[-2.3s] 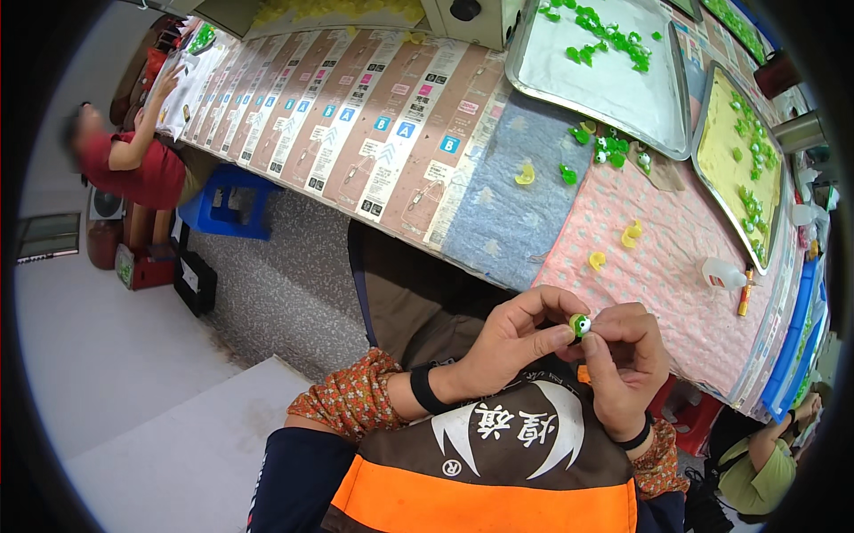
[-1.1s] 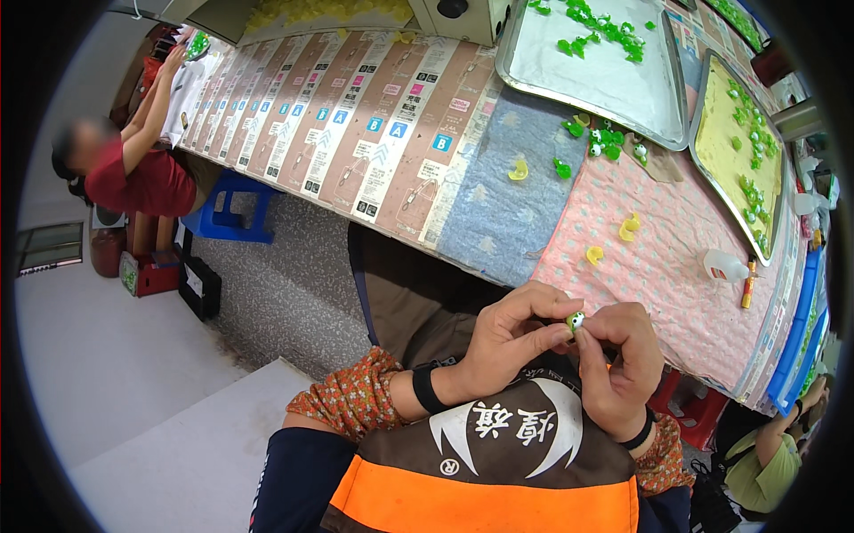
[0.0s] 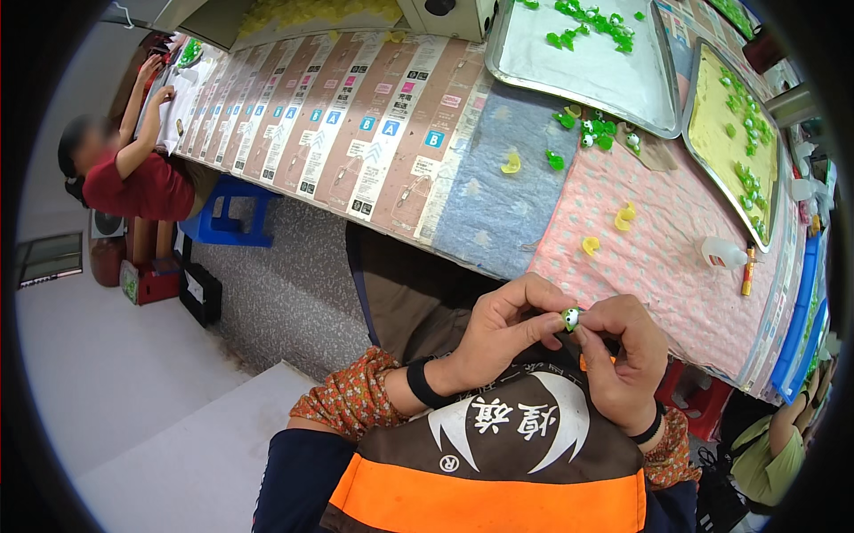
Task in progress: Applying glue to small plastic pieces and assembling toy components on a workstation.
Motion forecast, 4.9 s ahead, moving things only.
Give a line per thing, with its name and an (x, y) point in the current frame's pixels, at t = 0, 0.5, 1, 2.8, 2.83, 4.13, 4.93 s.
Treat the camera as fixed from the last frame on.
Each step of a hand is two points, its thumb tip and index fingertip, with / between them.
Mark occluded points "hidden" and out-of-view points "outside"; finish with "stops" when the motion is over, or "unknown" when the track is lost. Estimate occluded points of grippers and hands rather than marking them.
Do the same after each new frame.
green and white toy figure in yellow shell: (570, 318) (568, 325) (571, 315) (558, 320) (558, 321) (556, 337) (558, 340)
left hand: (556, 321)/(566, 307) (558, 328)/(565, 317) (562, 337)/(576, 294) (543, 321)/(545, 298) (543, 321)/(544, 299) (551, 329)/(552, 309) (554, 331)/(557, 307)
right hand: (585, 331)/(589, 323) (582, 334)/(587, 333) (585, 330)/(592, 325) (562, 338)/(569, 312) (562, 338)/(570, 312) (563, 351)/(562, 324) (561, 352)/(561, 321)

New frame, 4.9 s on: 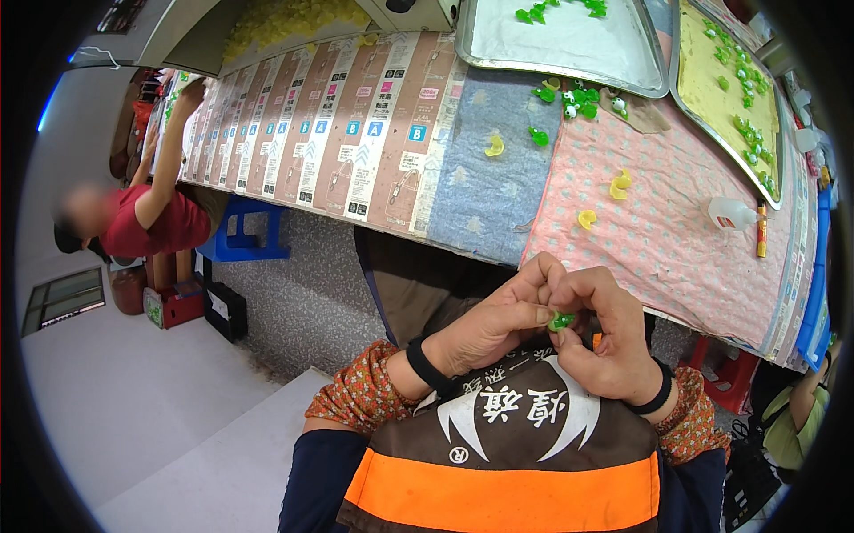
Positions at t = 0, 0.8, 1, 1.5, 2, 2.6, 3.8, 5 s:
green and white toy figure in yellow shell: (562, 321) (562, 320) (558, 320) (568, 298) (563, 295) (556, 297) (561, 306) (767, 181)
left hand: (556, 312)/(558, 287) (557, 313)/(558, 290) (558, 308)/(558, 288) (549, 292)/(553, 279) (542, 287)/(551, 277) (548, 293)/(548, 276) (544, 298)/(545, 294) (529, 176)/(530, 222)
right hand: (567, 333)/(561, 300) (569, 332)/(563, 296) (566, 335)/(560, 299) (568, 309)/(577, 287) (571, 303)/(577, 293) (574, 310)/(578, 303) (567, 317)/(573, 308) (770, 174)/(770, 170)

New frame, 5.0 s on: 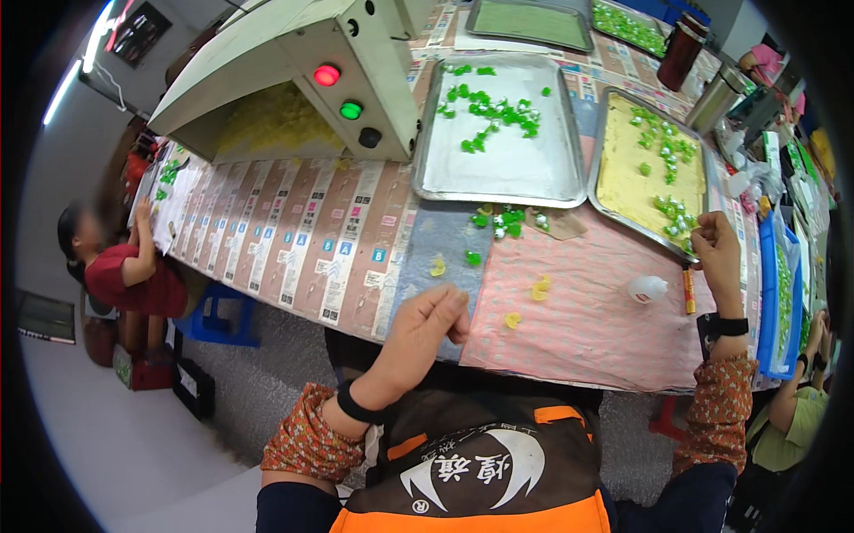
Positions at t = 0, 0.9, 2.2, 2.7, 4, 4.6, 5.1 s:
white glue bottle: (647, 289) (639, 315) (546, 348) (546, 364) (529, 404) (539, 399) (531, 397)
yellow plastic shell piece: (538, 293) (540, 290) (510, 369) (482, 361) (481, 367) (479, 363) (476, 361)
left hand: (459, 291)/(463, 325) (532, 285)/(531, 274) (504, 376)/(518, 353) (471, 364)/(483, 350) (471, 375)/(481, 356) stops
right hand: (695, 233)/(694, 229) (622, 316)/(629, 303) (520, 361)/(537, 341) (537, 376)/(549, 345) (513, 416)/(523, 387) (520, 408)/(535, 383) (515, 404)/(527, 380)

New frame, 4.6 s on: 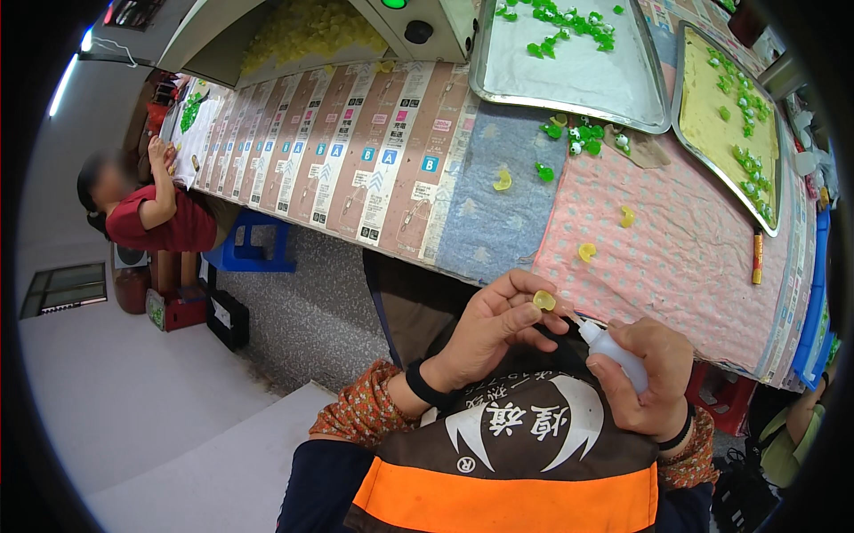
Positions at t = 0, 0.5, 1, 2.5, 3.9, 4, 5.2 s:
white glue bottle: (615, 357) (607, 353) (603, 353) (593, 354) (718, 240) (718, 240) (705, 243)
yellow plastic shell piece: (543, 301) (540, 299) (539, 299) (529, 292) (540, 299) (540, 299) (523, 289)
left hand: (535, 306)/(546, 293) (532, 307)/(540, 289) (533, 312)/(539, 288) (511, 305)/(534, 276) (524, 303)/(545, 289) (524, 303)/(544, 289) (504, 297)/(527, 274)
right hand: (588, 363)/(611, 337) (583, 357)/(603, 332) (580, 357)/(600, 331) (567, 364)/(589, 334) (717, 250)/(727, 223) (716, 249)/(724, 223) (759, 302)/(781, 274)

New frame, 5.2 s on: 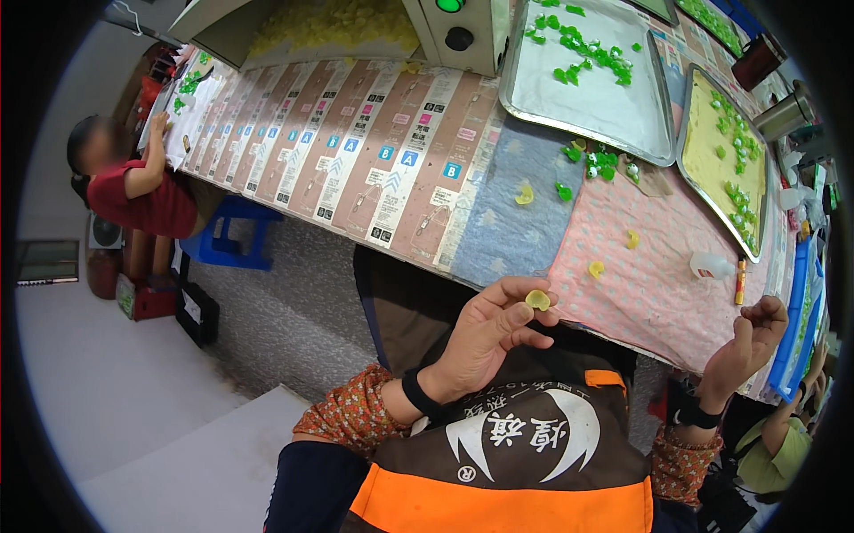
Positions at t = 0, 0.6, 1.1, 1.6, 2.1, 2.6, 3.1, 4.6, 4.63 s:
white glue bottle: (710, 265) (710, 265) (710, 266) (712, 290) (626, 378) (605, 375) (658, 354) (722, 278) (722, 278)
yellow plastic shell piece: (538, 300) (525, 307) (528, 310) (536, 318) (544, 326) (545, 335) (535, 318) (523, 307) (522, 305)
right hand: (743, 319)/(763, 294) (697, 295)/(713, 265) (715, 291)/(735, 261) (710, 293)/(723, 264) (603, 393)/(621, 348) (586, 387)/(599, 351) (641, 367)/(660, 318) (579, 196)/(585, 186) (576, 192)/(584, 183)

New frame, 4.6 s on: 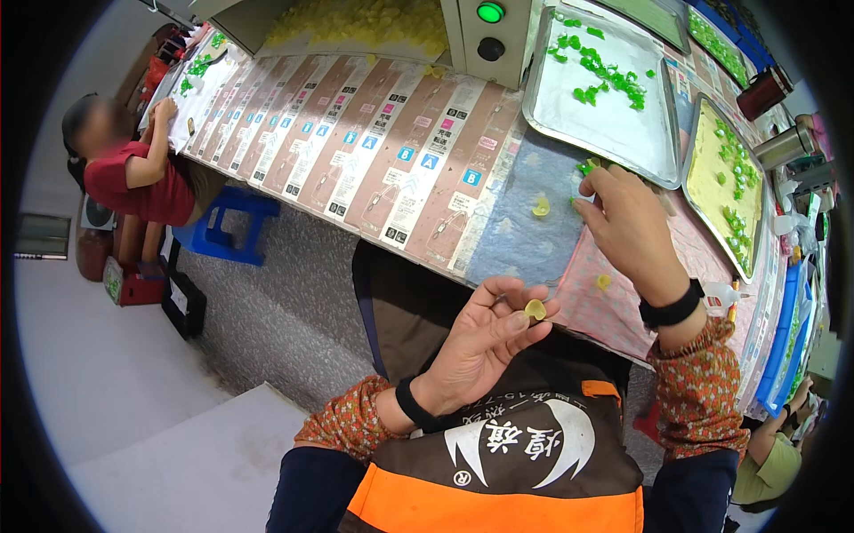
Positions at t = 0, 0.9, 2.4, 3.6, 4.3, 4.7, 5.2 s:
yellow plastic shell piece: (535, 309) (546, 300) (560, 322) (563, 340) (562, 339) (560, 324) (559, 322)
green and white toy figure: hidden (568, 309) (566, 321) (568, 338) (565, 337) (566, 322) (565, 321)
left hand: (520, 316)/(518, 283) (539, 315)/(529, 281) (549, 328)/(544, 290) (552, 345)/(559, 334) (553, 346)/(564, 331) (559, 342)/(572, 303) (547, 317)/(553, 312)
right hand: (588, 205)/(596, 197) (579, 321)/(585, 307) (574, 335)/(580, 329) (576, 351)/(583, 348) (574, 351)/(582, 346) (584, 328)/(582, 320) (576, 334)/(574, 317)

